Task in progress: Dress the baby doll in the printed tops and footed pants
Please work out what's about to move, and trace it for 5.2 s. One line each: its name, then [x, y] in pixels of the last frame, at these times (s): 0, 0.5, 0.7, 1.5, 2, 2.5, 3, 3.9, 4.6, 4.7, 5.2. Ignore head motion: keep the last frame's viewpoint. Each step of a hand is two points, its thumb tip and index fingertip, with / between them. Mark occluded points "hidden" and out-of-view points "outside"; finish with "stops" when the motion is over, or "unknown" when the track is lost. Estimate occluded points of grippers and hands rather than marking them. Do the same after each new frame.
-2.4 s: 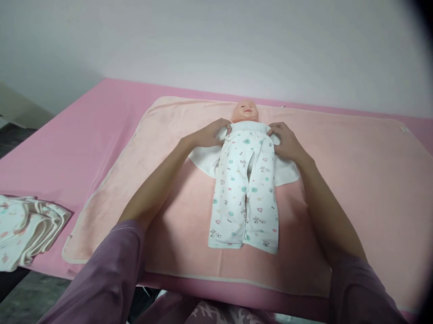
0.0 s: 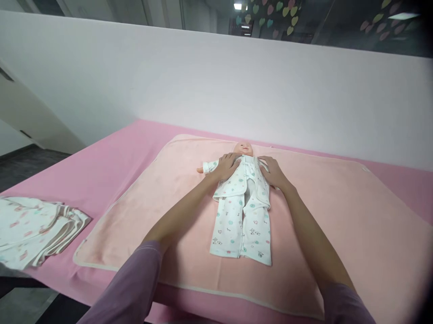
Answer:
left hand: [240, 160]/[242, 156] [256, 166]/[253, 164] [257, 169]/[254, 166] [261, 166]/[255, 165] [253, 161]/[252, 156] [247, 150]/[249, 152] [246, 176]/[240, 177] [246, 176]/[247, 177] [251, 175]/[247, 177] [252, 175]/[247, 177] [251, 175]/[243, 178]
right hand: [260, 166]/[258, 159] [258, 157]/[263, 158] [251, 178]/[262, 179] [270, 170]/[282, 174] [258, 169]/[270, 172] [247, 171]/[254, 175] [250, 174]/[254, 175] [249, 178]/[251, 176] [250, 178]/[250, 175] [250, 179]/[250, 176] [248, 179]/[253, 173]

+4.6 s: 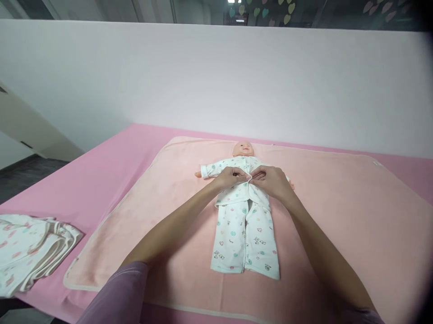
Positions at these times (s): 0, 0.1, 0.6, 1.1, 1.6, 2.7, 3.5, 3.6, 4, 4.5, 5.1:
left hand: [252, 179]/[248, 180] [253, 179]/[248, 181] [252, 178]/[243, 183] [251, 178]/[246, 180] [246, 169]/[240, 166] [248, 168]/[242, 171] [251, 166]/[240, 171] [250, 167]/[245, 171] [248, 165]/[244, 169] [243, 158]/[244, 156] [246, 153]/[246, 159]
right hand: [251, 182]/[251, 179] [251, 182]/[252, 179] [250, 183]/[254, 176] [252, 177]/[253, 181] [255, 168]/[249, 164] [250, 166]/[252, 163] [249, 168]/[253, 162] [248, 168]/[254, 162] [247, 167]/[253, 162] [250, 160]/[249, 158] [246, 157]/[250, 156]

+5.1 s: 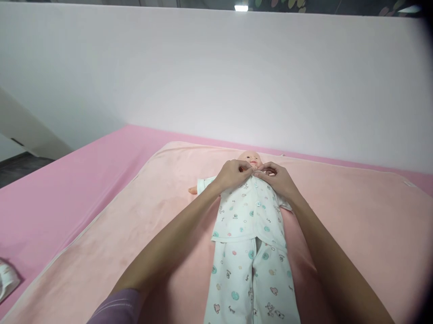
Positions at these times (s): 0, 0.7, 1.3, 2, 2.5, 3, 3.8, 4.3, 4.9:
white printed baby pants: [252, 277] [252, 277] [252, 277] [252, 277] [252, 277] [252, 277] [255, 281] [250, 287] [253, 288]
white printed baby top: [250, 207] [251, 208] [250, 203] [249, 201] [251, 206] [253, 216] stops
left hand: [256, 169]/[254, 176] [256, 170]/[252, 169] [252, 175]/[245, 169] [201, 183]/[206, 180] [194, 198]/[194, 193] [217, 244]/[213, 238] [252, 319]/[239, 285] outside/[210, 294] outside
right hand: [256, 174]/[260, 172] [257, 177]/[257, 172] [260, 172]/[262, 170] [308, 206]/[296, 200] [311, 209]/[306, 203] [285, 264]/[285, 244] [273, 298]/[273, 280] outside/[292, 305] outside

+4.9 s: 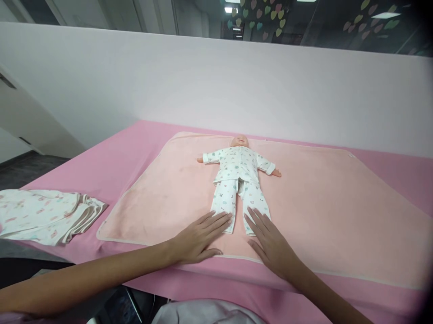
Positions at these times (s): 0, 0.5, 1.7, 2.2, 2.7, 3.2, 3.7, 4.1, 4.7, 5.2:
left hand: [222, 256]/[235, 226] [232, 201]/[234, 190] [240, 163]/[236, 166] [240, 162]/[236, 165] [241, 162]/[238, 165] [238, 155]/[236, 157] [240, 153]/[232, 155] [240, 154]/[235, 157] [238, 149]/[236, 150] [239, 149]/[232, 150]
right hand: [253, 236]/[245, 216] [259, 198]/[253, 188] [239, 164]/[242, 167] [239, 162]/[244, 167] [238, 164]/[247, 164] [237, 154]/[242, 157] [241, 154]/[243, 156] [243, 154]/[244, 157] [239, 147]/[242, 149] [239, 147]/[242, 150]

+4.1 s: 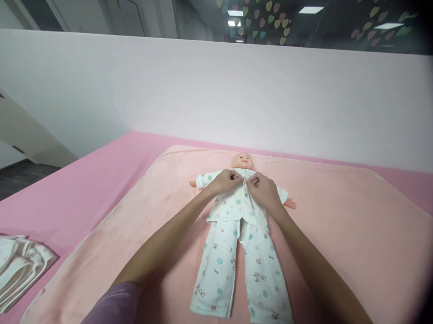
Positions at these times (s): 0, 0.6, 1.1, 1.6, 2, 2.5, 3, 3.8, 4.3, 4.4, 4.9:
white printed baby pants: [241, 261] [241, 261] [241, 261] [241, 261] [241, 261] [241, 261] [241, 261] [242, 257] [245, 266] [246, 270] [249, 305]
white printed baby top: [240, 195] [239, 197] [240, 196] [240, 197] [240, 197] [241, 197] [242, 191] [202, 207] stops
left hand: [244, 182]/[238, 185] [241, 172]/[239, 173] [242, 173]/[234, 174] [244, 171]/[234, 172] [245, 170]/[236, 174] [237, 229]/[233, 218] [206, 189]/[204, 196] [240, 209]/[230, 196] [232, 251]/[228, 211] [235, 252]/[228, 215] [233, 288]/[229, 241]
right hand: [248, 182]/[249, 185] [243, 170]/[246, 172] [243, 171]/[246, 174] [245, 171]/[248, 173] [246, 169]/[247, 173] [255, 227]/[256, 219] [284, 204]/[292, 214] [253, 206]/[261, 204] [253, 249]/[262, 224] [252, 247]/[263, 229] [260, 286]/[266, 239]

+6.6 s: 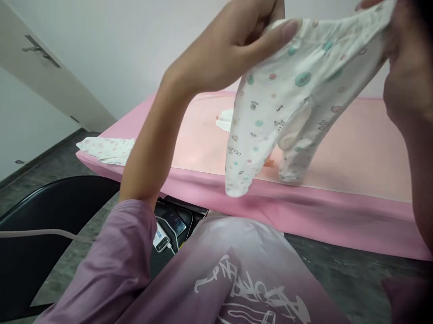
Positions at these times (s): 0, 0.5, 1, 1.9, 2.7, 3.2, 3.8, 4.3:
white printed baby pants: [294, 95] [276, 88] [292, 54] [268, 10] [151, 125] [136, 126] [134, 129] [128, 120]
left hand: outside/[266, 48] [270, 49]/[254, 40] [306, 10]/[283, 27] outside [128, 104]/[127, 112] [116, 121]/[110, 119] [112, 122]/[101, 120] [199, 117]/[198, 112]

